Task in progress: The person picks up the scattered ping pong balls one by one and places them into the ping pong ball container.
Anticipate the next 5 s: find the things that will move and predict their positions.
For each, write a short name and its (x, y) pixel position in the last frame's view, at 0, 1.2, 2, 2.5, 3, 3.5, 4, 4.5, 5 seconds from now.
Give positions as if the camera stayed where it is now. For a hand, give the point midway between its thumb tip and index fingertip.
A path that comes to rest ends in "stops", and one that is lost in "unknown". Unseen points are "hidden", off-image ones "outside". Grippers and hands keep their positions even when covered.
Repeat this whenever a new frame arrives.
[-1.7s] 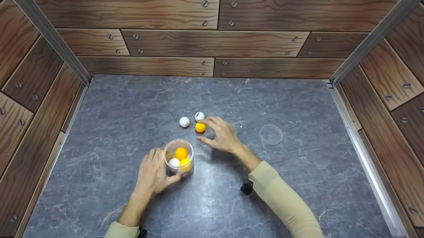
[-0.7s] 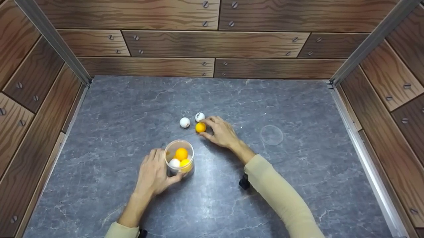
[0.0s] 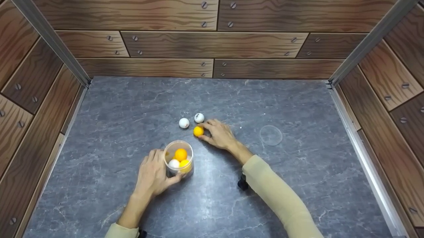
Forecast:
orange ping pong ball: (198, 132) (200, 132) (198, 131) (196, 135) (188, 140) (180, 147) (177, 151) (174, 164) (174, 164)
right hand: (205, 134) (207, 135) (206, 135) (204, 139) (197, 144) (189, 151) (185, 154) (186, 152) (191, 145)

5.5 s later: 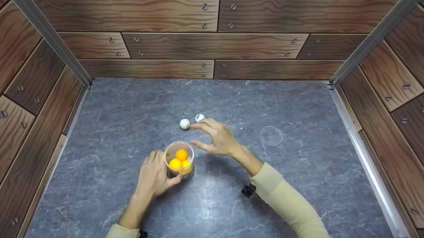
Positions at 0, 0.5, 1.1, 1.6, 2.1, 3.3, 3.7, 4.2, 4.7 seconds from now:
right hand: (198, 138) (200, 134) (203, 127) (204, 122) (204, 121) (205, 124) (204, 123) (202, 124) (201, 128)

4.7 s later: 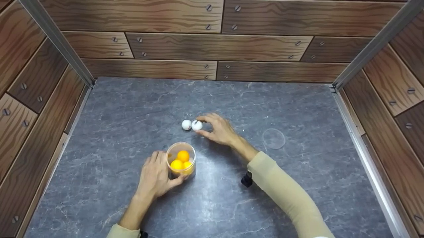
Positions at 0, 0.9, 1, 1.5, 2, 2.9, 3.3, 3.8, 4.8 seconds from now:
white ping pong ball with black logo: (197, 125) (195, 138) (195, 139) (197, 142) (191, 146) (182, 155) (181, 156) (188, 157) (188, 157)
right hand: (203, 129) (202, 142) (202, 142) (203, 145) (199, 150) (189, 157) (188, 158) (190, 157) (198, 136)

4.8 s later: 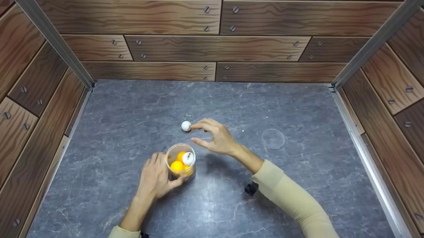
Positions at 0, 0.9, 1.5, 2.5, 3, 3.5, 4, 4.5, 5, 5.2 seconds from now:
white ping pong ball: (186, 126) (186, 126) (186, 126) (186, 126) (185, 128) (192, 128) (193, 134) (195, 135) (194, 138) (194, 139)
right hand: (198, 137) (199, 128) (196, 127) (193, 129) (193, 131) (199, 131) (200, 137) (203, 139) (202, 143) (201, 143)

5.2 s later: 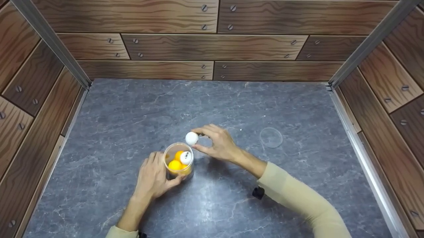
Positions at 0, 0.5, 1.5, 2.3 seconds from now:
white ping pong ball: (191, 138) (187, 146) (175, 154) (174, 154)
right hand: (199, 142) (194, 150) (184, 158) (187, 158)

